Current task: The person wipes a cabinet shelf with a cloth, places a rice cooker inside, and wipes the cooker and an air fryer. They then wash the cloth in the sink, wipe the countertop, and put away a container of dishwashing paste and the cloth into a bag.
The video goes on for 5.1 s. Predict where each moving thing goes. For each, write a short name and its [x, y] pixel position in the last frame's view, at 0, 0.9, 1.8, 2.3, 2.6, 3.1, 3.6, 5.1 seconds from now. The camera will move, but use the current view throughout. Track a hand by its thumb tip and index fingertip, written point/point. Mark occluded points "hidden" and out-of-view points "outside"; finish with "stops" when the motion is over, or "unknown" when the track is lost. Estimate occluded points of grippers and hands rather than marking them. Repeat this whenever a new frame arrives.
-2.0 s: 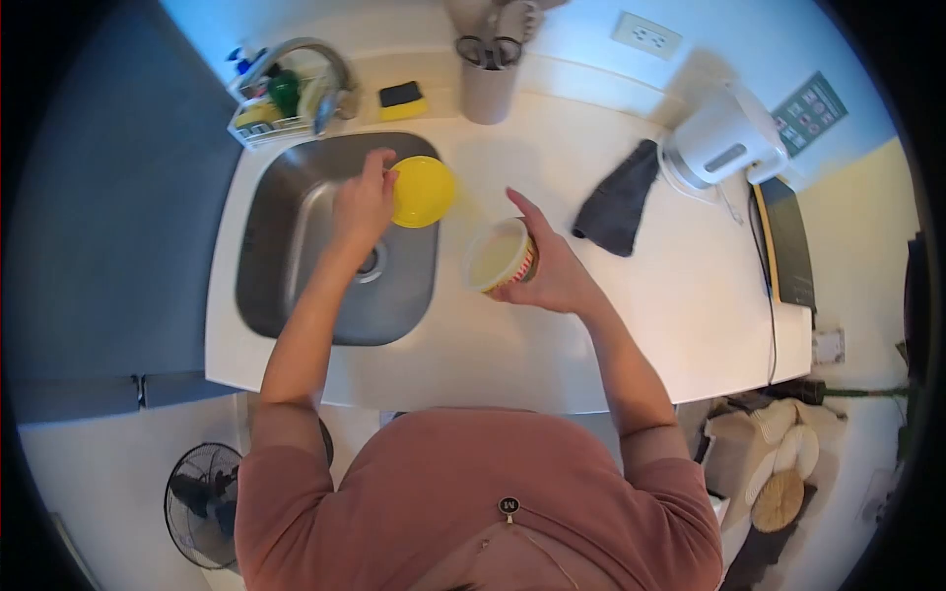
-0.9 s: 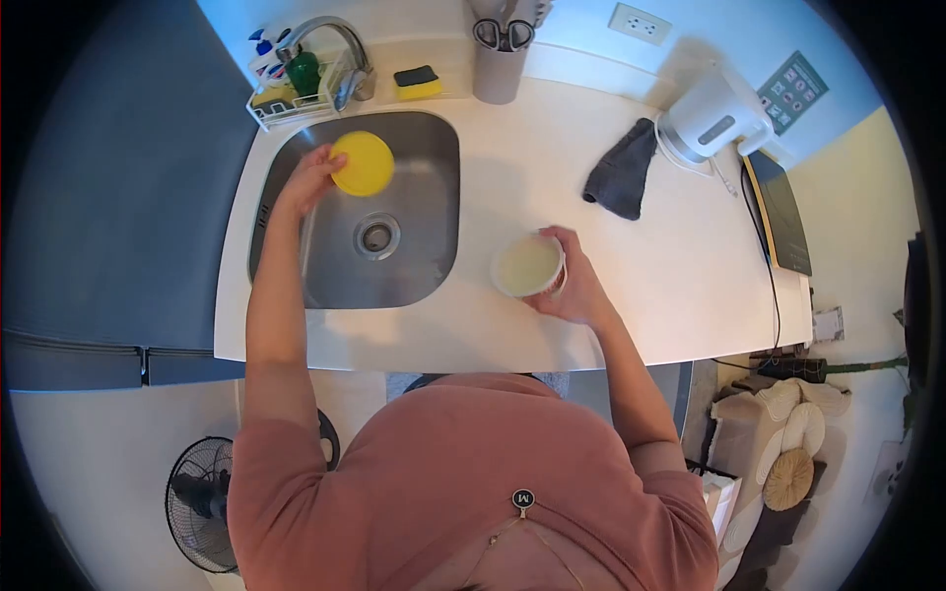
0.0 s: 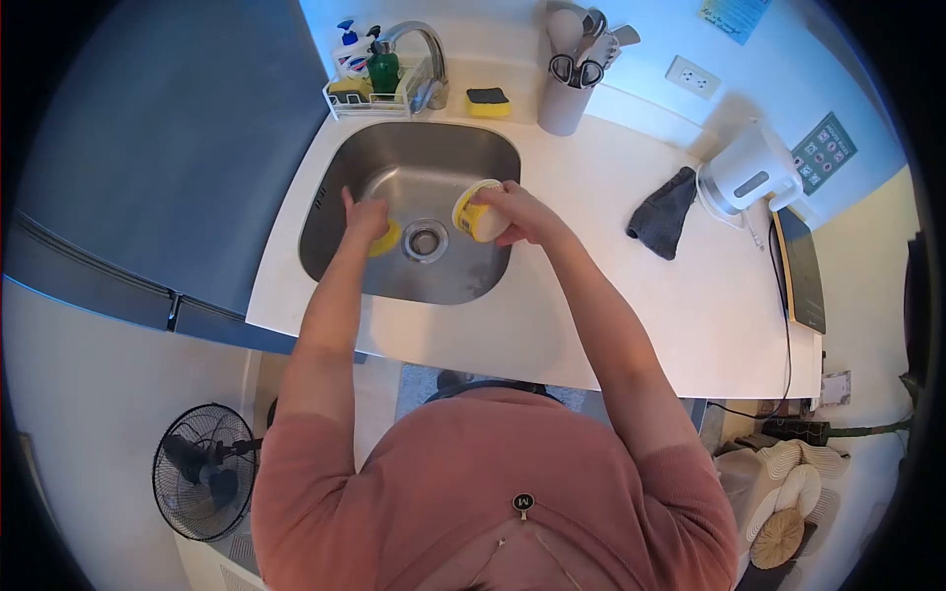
round yellow plastic lid: [381, 235] [444, 165] [509, 220] [530, 226] [532, 229] [531, 231] [539, 241] hidden
dishwashing paste tub: [482, 211] [494, 206] [517, 219] [534, 228] [534, 232] [531, 231] [543, 226] [669, 246]
dark gray cloth: [662, 216] [662, 216] [662, 216] [662, 216] [662, 216] [662, 216] [662, 216] [684, 253]
left hand: [391, 213]/[385, 214] [422, 174]/[423, 165] [519, 215]/[499, 178] [506, 192]/[512, 189] [496, 187]/[522, 194] [496, 199]/[517, 195] [497, 190]/[527, 199] [690, 222]/[678, 200]
right hand: [476, 191]/[480, 201] [481, 219]/[522, 172] [532, 219]/[530, 184] [546, 215]/[546, 192] [549, 217]/[553, 189] [537, 228]/[553, 192] [534, 244]/[568, 203] [698, 243]/[695, 228]

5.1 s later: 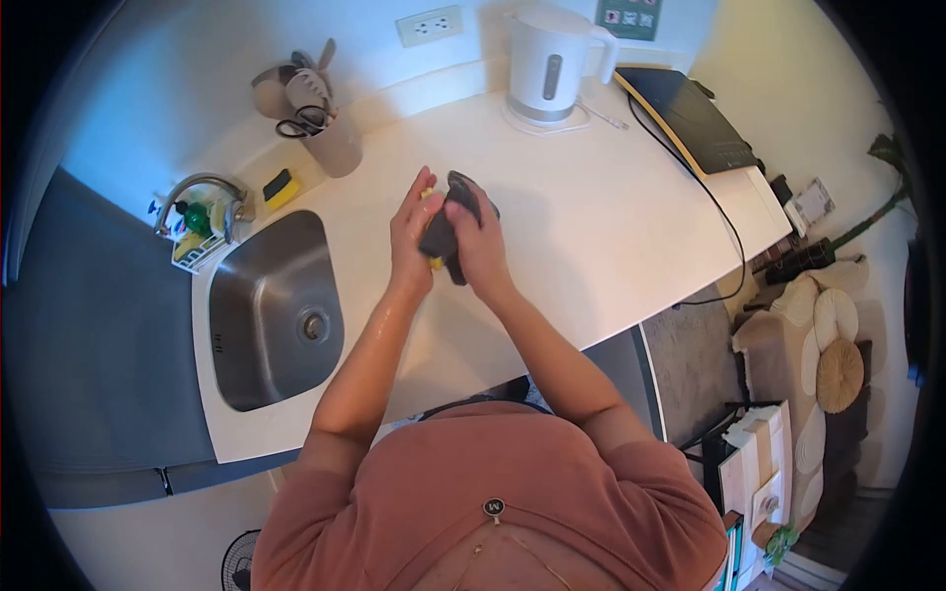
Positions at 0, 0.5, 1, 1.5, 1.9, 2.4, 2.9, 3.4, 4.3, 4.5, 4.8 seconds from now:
round yellow plastic lid: hidden [550, 286] [681, 542] [781, 542] [812, 477] [828, 304] [806, 163] [734, 83] [630, 31] [623, 35] [628, 51]
dishwashing paste tub: [435, 229] [549, 275] [681, 542] [781, 542] [812, 478] [832, 306] [806, 166] [735, 84] [628, 30] [622, 34] [627, 51]
dark gray cloth: [452, 225] [579, 319] [658, 562] [762, 552] [829, 482] [820, 332] [823, 186] [743, 86] [685, 59] [675, 58] [646, 46]
left hand: [428, 195]/[425, 174] [553, 291]/[555, 229] [663, 563]/[706, 567] [789, 550]/[806, 534] [821, 457]/[822, 462] [837, 278]/[839, 290] [802, 155]/[803, 160] [732, 75]/[731, 79] [630, 29]/[623, 28] [621, 35]/[620, 32] [626, 51]/[626, 49]
right hand: [452, 208]/[456, 188] [549, 326]/[585, 296] [703, 550]/[700, 524] [784, 541]/[785, 524] [825, 484]/[826, 470] [836, 298]/[830, 296] [831, 183]/[825, 178] [745, 87]/[742, 80] [688, 58]/[688, 61] [677, 57]/[677, 60] [646, 46]/[647, 50]

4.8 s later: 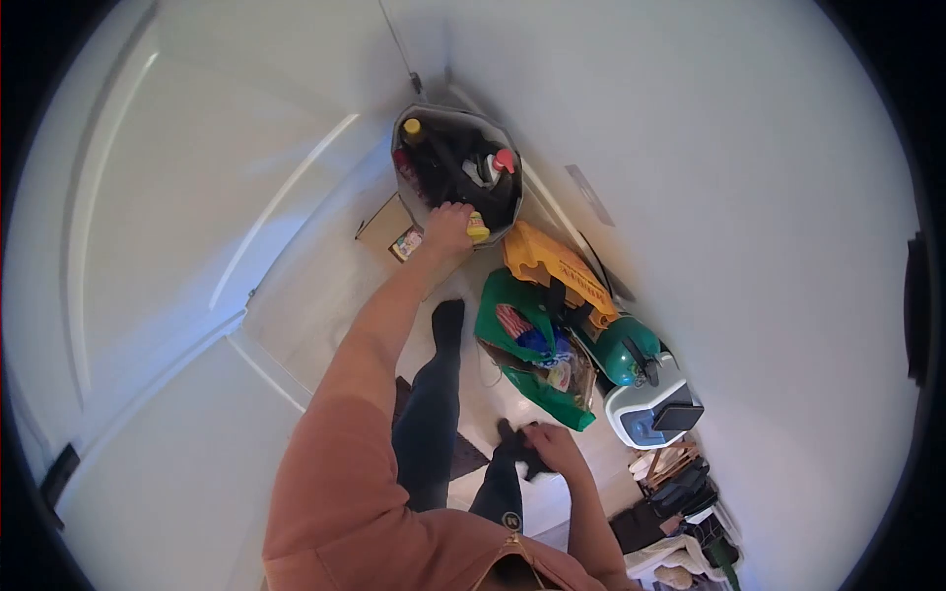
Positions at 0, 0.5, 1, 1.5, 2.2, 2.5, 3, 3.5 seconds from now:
round yellow plastic lid: [476, 230] [470, 223] [472, 188] [519, 195] hidden hidden hidden hidden
dishwashing paste tub: [473, 226] [468, 223] [472, 190] [510, 193] [503, 188] [499, 192] [503, 189] [502, 185]
dark gray cloth: [525, 449] [474, 289] [482, 290] [483, 287] [488, 265] [490, 255] [493, 241] [497, 234]
left hand: [467, 235]/[469, 208] [475, 216]/[465, 195] [469, 178]/[456, 159] [494, 186]/[483, 175] [461, 172]/[453, 172] [461, 178]/[455, 177] [456, 186]/[445, 164] [454, 158]/[446, 151]
right hand: [528, 427]/[530, 437] [492, 243]/[495, 244] [499, 243]/[498, 248] [500, 237]/[501, 243] [504, 204]/[511, 183] [503, 200]/[511, 189] [498, 195]/[511, 197] [506, 190]/[511, 193]

